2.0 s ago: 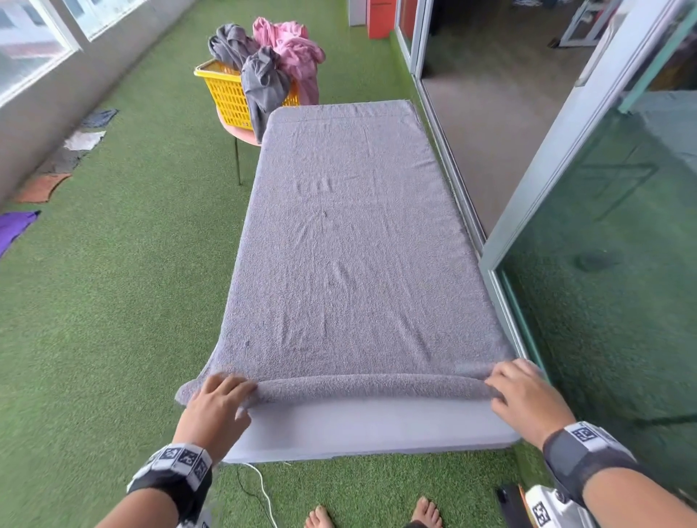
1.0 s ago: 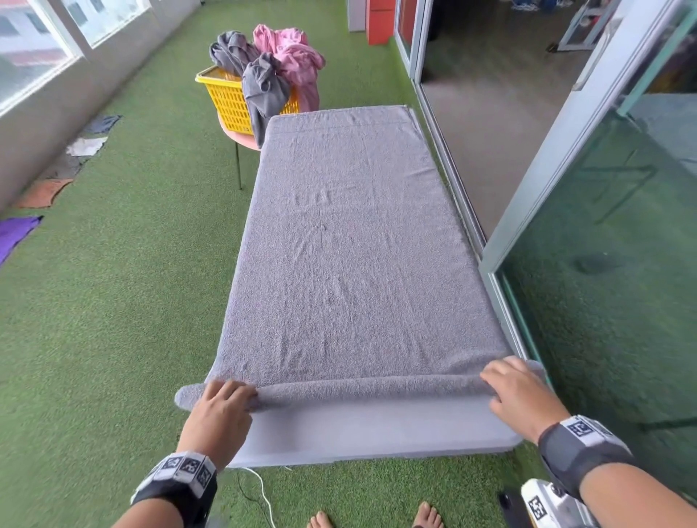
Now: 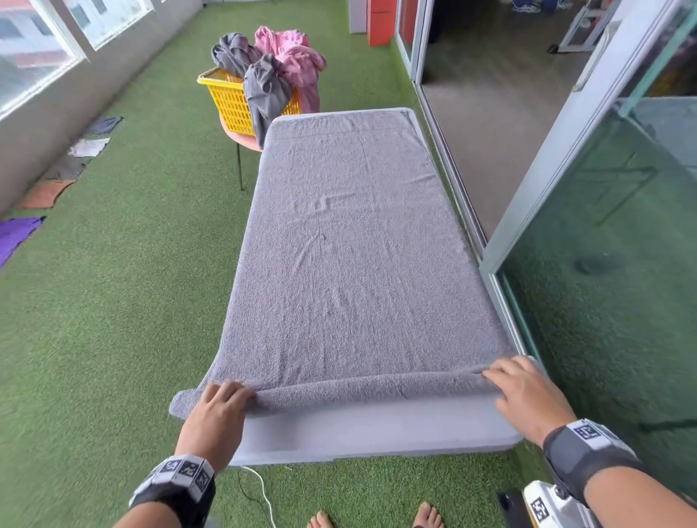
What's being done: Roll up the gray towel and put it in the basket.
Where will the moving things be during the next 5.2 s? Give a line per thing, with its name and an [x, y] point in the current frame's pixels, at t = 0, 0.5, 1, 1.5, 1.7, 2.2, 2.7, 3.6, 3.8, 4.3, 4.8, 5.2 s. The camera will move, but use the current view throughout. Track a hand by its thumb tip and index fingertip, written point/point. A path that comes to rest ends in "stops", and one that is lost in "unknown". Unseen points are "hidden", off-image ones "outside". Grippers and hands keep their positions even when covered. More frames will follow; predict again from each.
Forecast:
gray towel: [354, 272] [353, 277] [353, 274] [352, 276] [351, 283] [351, 282] [351, 283] [353, 288] [353, 287] [354, 295] [354, 292] [355, 298]
left hand: [234, 423]/[249, 401] [242, 428]/[240, 427] [238, 411]/[245, 398] [243, 432]/[246, 413] [245, 425]/[241, 426] [247, 405]/[248, 395] [237, 426]/[242, 400] [233, 410]/[242, 400] [237, 425]/[244, 398] [244, 415]/[239, 423] [239, 423]/[248, 400] [243, 434]/[251, 398]
right hand: [506, 404]/[490, 384] [500, 402]/[505, 409] [498, 385]/[487, 387] [495, 417]/[482, 398] [488, 402]/[478, 388] [486, 384]/[482, 385] [499, 409]/[485, 393] [505, 390]/[493, 389] [502, 402]/[488, 384] [502, 398]/[512, 410] [512, 404]/[493, 386] [501, 410]/[511, 420]

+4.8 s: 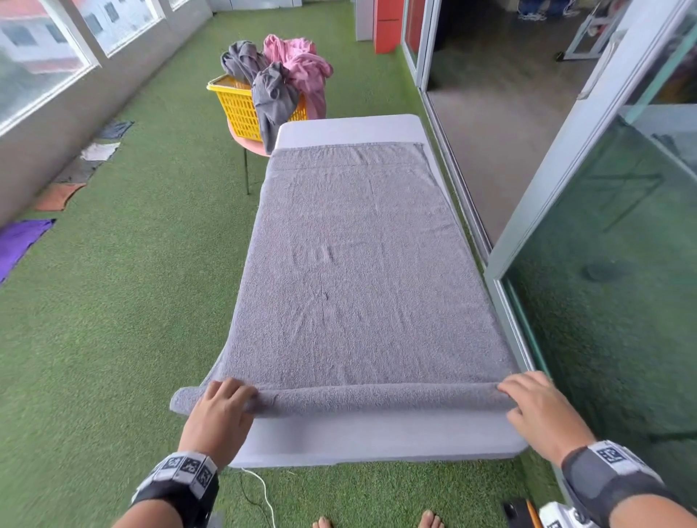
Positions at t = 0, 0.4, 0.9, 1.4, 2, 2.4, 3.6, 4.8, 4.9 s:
left hand: [244, 425]/[252, 402] [247, 437]/[256, 401] [250, 415]/[246, 425] [249, 410]/[240, 434] [242, 407]/[246, 405] [248, 424]/[250, 405] [253, 428]/[252, 405] [252, 431]/[257, 395] [254, 428]/[257, 397]
right hand: [517, 411]/[498, 392] [505, 417]/[516, 427] [512, 397]/[502, 405] [504, 408]/[515, 425] [504, 399]/[493, 395] [501, 411]/[507, 418] [502, 417]/[490, 396] stops

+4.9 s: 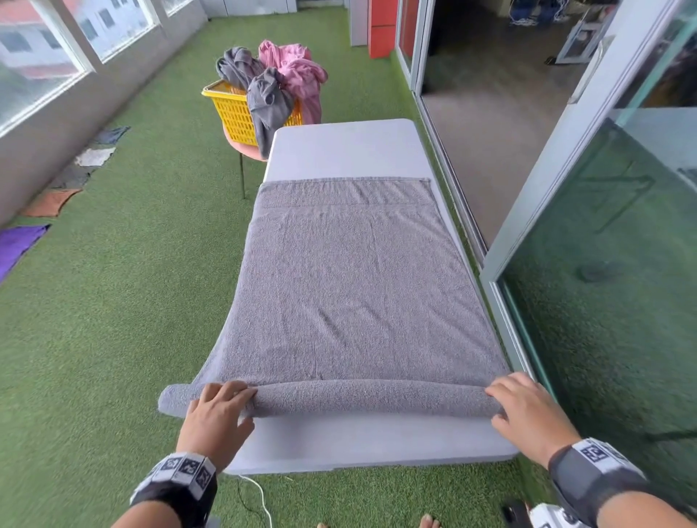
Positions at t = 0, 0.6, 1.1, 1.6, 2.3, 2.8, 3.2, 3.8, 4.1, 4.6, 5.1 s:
gray towel: [355, 311] [355, 319] [353, 315] [353, 325] [354, 321] [351, 332] [352, 324] [351, 335] [350, 332] [352, 332] [347, 341]
left hand: [250, 434]/[253, 403] [251, 411]/[247, 411] [253, 434]/[256, 398] [251, 411]/[248, 423] [253, 422]/[258, 393] [253, 412]/[244, 427] [245, 416]/[251, 396] [254, 410]/[247, 422] [249, 404]/[249, 400] [251, 423]/[253, 400] [256, 401]/[251, 410]
right hand: [499, 420]/[486, 399] [489, 396]/[501, 413] [497, 415]/[481, 390] [488, 393]/[499, 415] [487, 419]/[480, 405] [488, 388]/[493, 408] [495, 411]/[481, 394] [483, 392]/[496, 412] [487, 386]/[484, 386] [489, 409]/[494, 415] [491, 382]/[487, 385]

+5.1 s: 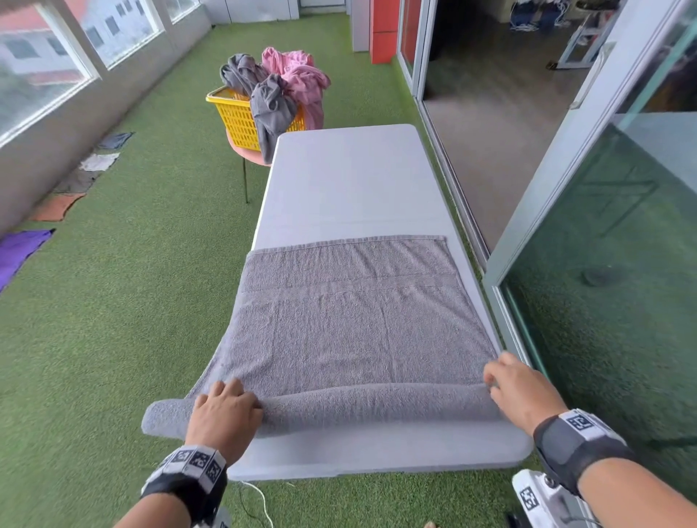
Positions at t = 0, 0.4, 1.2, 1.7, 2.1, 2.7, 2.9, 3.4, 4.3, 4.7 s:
gray towel: [351, 346] [352, 340] [352, 352] [352, 348] [355, 361] [353, 364] [354, 361] [356, 367] [360, 377] [363, 390]
left hand: [259, 406]/[254, 416] [251, 404]/[255, 400] [263, 415]/[257, 416] [268, 420]/[267, 397] [265, 415]/[264, 413] [261, 396]/[261, 397] [267, 416]/[269, 393] [270, 421]/[271, 397] [268, 432]/[270, 394] [276, 415]/[276, 413]
right hand: [495, 388]/[491, 390] [493, 410]/[479, 383] [489, 389]/[487, 392] [502, 423]/[482, 392] [498, 405]/[513, 420] [489, 404]/[475, 384] [492, 421]/[478, 394] [490, 403]/[486, 398] [488, 408]/[495, 414] [512, 407]/[521, 419]

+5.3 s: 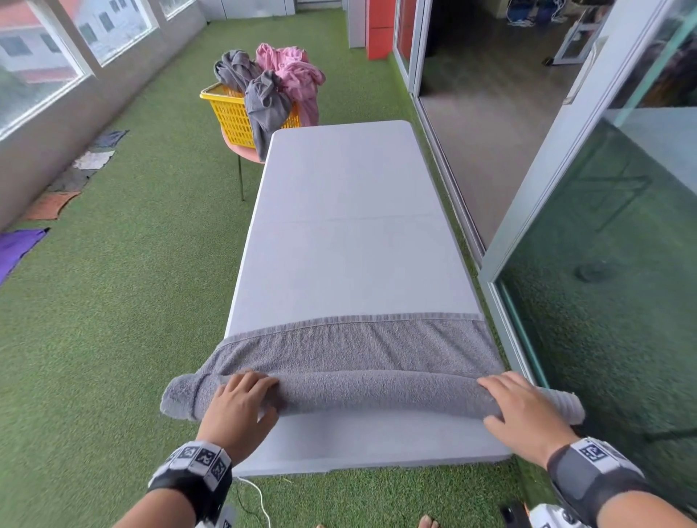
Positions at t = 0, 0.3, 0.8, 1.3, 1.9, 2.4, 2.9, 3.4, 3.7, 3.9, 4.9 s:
gray towel: [364, 377] [364, 386] [367, 394] [367, 383] [366, 390] [363, 377] [353, 302] [312, 357] [313, 382] [308, 390] [38, 423]
left hand: [273, 414]/[276, 388] [275, 425]/[275, 402] [270, 405]/[273, 392] [277, 405]/[279, 380] [280, 406]/[275, 404] [270, 402]/[272, 377] [311, 370]/[293, 357] [311, 405]/[319, 404] [281, 423]/[291, 349] [285, 424]/[274, 366] [12, 472]/outside
right hand: [491, 415]/[477, 381] [488, 420]/[480, 405] [487, 388]/[485, 379] [477, 413]/[465, 379] [476, 377]/[470, 374] [473, 397]/[459, 354] [397, 376]/[415, 364] [331, 415]/[340, 340] [337, 416]/[316, 346] [320, 432]/[306, 352] [60, 433]/[28, 391]

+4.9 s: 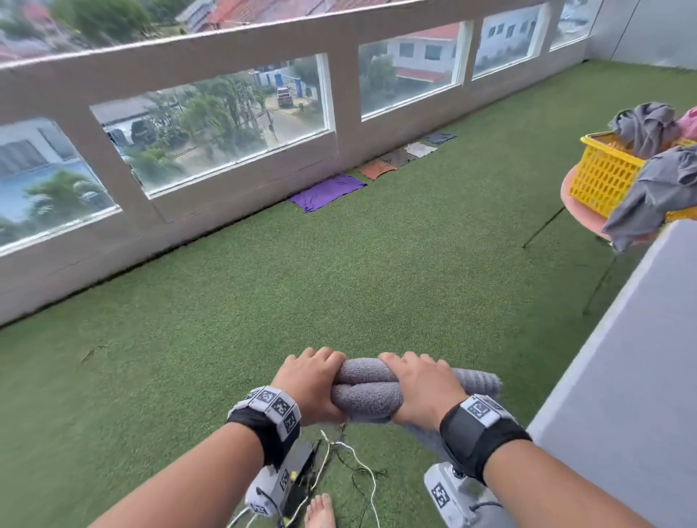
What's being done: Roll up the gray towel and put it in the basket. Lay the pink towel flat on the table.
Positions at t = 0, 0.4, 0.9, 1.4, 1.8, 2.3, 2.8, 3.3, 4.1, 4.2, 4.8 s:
gray towel: [376, 390] [332, 298] [425, 237] [525, 175] [590, 127] [663, 112] [641, 153] [635, 163] [665, 144] [665, 144] hidden
gray towel: [657, 194] [657, 194] [657, 194] [657, 194] [657, 194] [657, 194] [657, 194] [657, 194] [657, 194] [661, 192] [681, 160]
left hand: [349, 419]/[344, 365] [306, 313]/[309, 280] [403, 245]/[408, 225] [502, 179]/[509, 167] [570, 130]/[581, 121] [647, 118]/[650, 113] [625, 157]/[623, 158] [626, 163]/[624, 167] [694, 144]/outside outside outside
right hand: [385, 415]/[380, 354] [340, 316]/[342, 274] [430, 251]/[436, 223] [526, 188]/[536, 168] [589, 140]/[605, 121] [671, 122]/[674, 112] [655, 155]/[653, 154] [651, 161]/[650, 166] outside outside outside

